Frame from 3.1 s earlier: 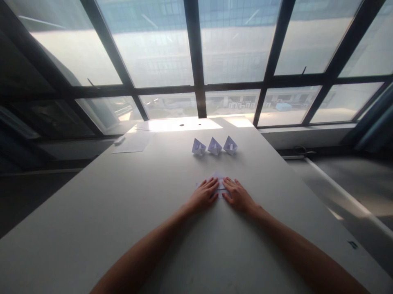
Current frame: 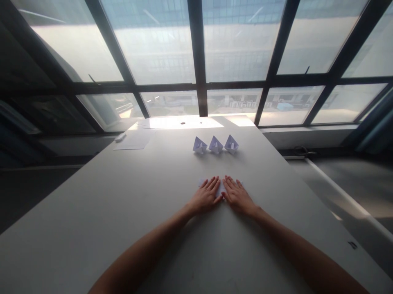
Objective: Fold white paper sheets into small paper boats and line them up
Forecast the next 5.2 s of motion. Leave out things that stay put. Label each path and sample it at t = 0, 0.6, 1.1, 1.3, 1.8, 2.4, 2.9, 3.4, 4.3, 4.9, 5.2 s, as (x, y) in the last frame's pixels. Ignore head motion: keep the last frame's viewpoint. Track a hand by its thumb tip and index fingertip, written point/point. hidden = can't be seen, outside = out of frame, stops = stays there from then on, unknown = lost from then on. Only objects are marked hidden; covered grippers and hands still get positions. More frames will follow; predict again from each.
folded white paper sheet: (222, 189) (223, 188) (225, 190) (225, 187) (222, 174) (222, 179) (223, 179) (222, 178) (223, 174) (227, 173) (232, 170)
left hand: (223, 196)/(222, 180) (210, 184)/(211, 178) (212, 187)/(213, 179) (213, 184)/(213, 177) (206, 177)/(209, 178) (210, 184)/(209, 177) (211, 185)/(210, 178) (211, 185)/(211, 178) (206, 174)/(203, 168) (210, 176)/(207, 171) (203, 171)/(209, 170)
right hand: (223, 192)/(222, 180) (234, 184)/(232, 178) (235, 182)/(231, 180) (235, 178)/(233, 179) (237, 180)/(233, 180) (234, 182)/(234, 180) (234, 183)/(234, 178) (234, 183)/(232, 177) (238, 174)/(237, 171) (229, 181)/(230, 178) (233, 177)/(234, 178)

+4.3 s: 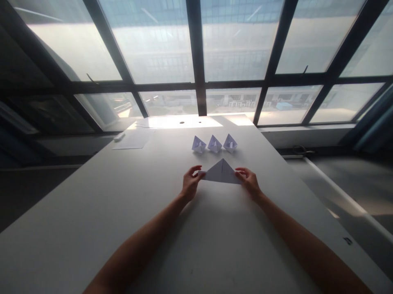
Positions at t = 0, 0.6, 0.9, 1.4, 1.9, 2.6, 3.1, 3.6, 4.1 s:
folded white paper sheet: (222, 172) (225, 171) (230, 169) stops
left hand: (205, 172)/(202, 167) (209, 175)/(206, 170) (202, 169)/(208, 169) (211, 177)/(212, 174) (214, 180)/(213, 178) (213, 178)/(217, 177) (219, 184)/(219, 185) (215, 179)/(212, 177) (213, 177)/(214, 176)
right hand: (236, 173)/(236, 170) (228, 179)/(229, 176) (231, 176)/(232, 177) stops

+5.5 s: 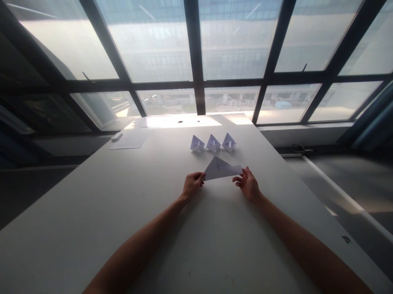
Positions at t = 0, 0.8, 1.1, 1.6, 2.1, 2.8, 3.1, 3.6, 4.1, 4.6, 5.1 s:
folded white paper sheet: (219, 168) (218, 169) (218, 169) (218, 169) (217, 167) (220, 170) (220, 169) (220, 170) (224, 182) (221, 188) (219, 197)
left hand: (206, 174)/(207, 177) (206, 174)/(207, 178) (206, 174)/(206, 178) (206, 174)/(206, 177) (206, 173)/(206, 176) (207, 174)/(208, 176) (208, 174)/(209, 177) (208, 175)/(210, 177) (212, 190)/(219, 186) (218, 194)/(223, 188) (221, 199)/(227, 185)
right hand: (243, 167)/(238, 170) (243, 168)/(241, 168) (241, 168)/(238, 174) (238, 171)/(240, 168) (234, 176)/(233, 171) (240, 170)/(242, 167) (239, 170)/(239, 168) (238, 170)/(238, 170) (240, 175)/(239, 171) (233, 178)/(232, 180) (224, 186)/(224, 176)

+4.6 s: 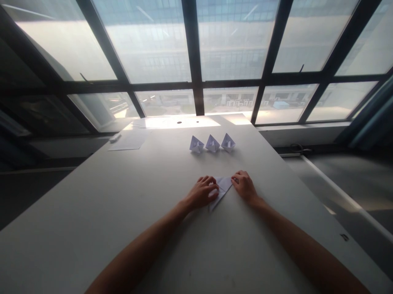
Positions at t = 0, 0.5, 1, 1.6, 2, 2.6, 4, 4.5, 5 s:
folded white paper sheet: (220, 189) (218, 197) (219, 195) (218, 193) (219, 194) (219, 195) (221, 184) stops
left hand: (218, 194)/(223, 188) (220, 200)/(226, 185) (220, 198)/(224, 183) (221, 197)/(222, 180) (221, 199)/(224, 182) stops
right hand: (233, 178)/(231, 180) (223, 186)/(223, 176) (224, 185)/(224, 171) (215, 209)/(214, 180) (222, 186)/(223, 174) (221, 188)/(220, 176) unknown

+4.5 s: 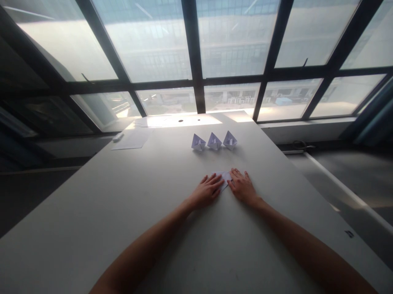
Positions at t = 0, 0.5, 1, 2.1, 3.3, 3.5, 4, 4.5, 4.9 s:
left hand: (221, 191)/(226, 181) (221, 189)/(225, 182) (222, 191)/(225, 179) (223, 194)/(226, 180) (223, 193)/(226, 182) (220, 189)/(225, 182) (218, 184)/(218, 175) (211, 176)/(213, 169) (211, 179)/(215, 171)
right hand: (229, 181)/(229, 171) (228, 181)/(227, 171) (227, 182)/(228, 171) (227, 183)/(227, 172) (229, 181)/(230, 171) (229, 181)/(230, 171) (229, 182)/(226, 175) (228, 179)/(227, 167) (229, 179)/(220, 172)

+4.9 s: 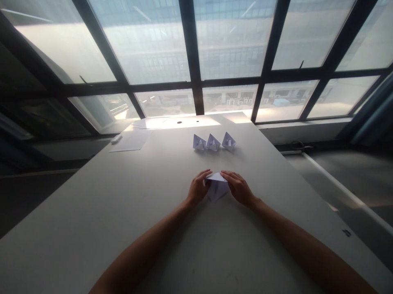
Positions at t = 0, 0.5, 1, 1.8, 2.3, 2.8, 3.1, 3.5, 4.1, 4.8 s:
left hand: (209, 181)/(214, 172) (211, 187)/(217, 174) (221, 195)/(219, 176) (220, 192)/(219, 176) (221, 192)/(219, 176) (215, 185)/(216, 174) (207, 173)/(205, 165) (202, 146)/(197, 142) (197, 148)/(197, 147) (214, 149)/(213, 143)
right hand: (228, 180)/(219, 173) (221, 195)/(214, 183) (225, 185)/(221, 173) (229, 184)/(226, 173) (222, 190)/(217, 178) stops

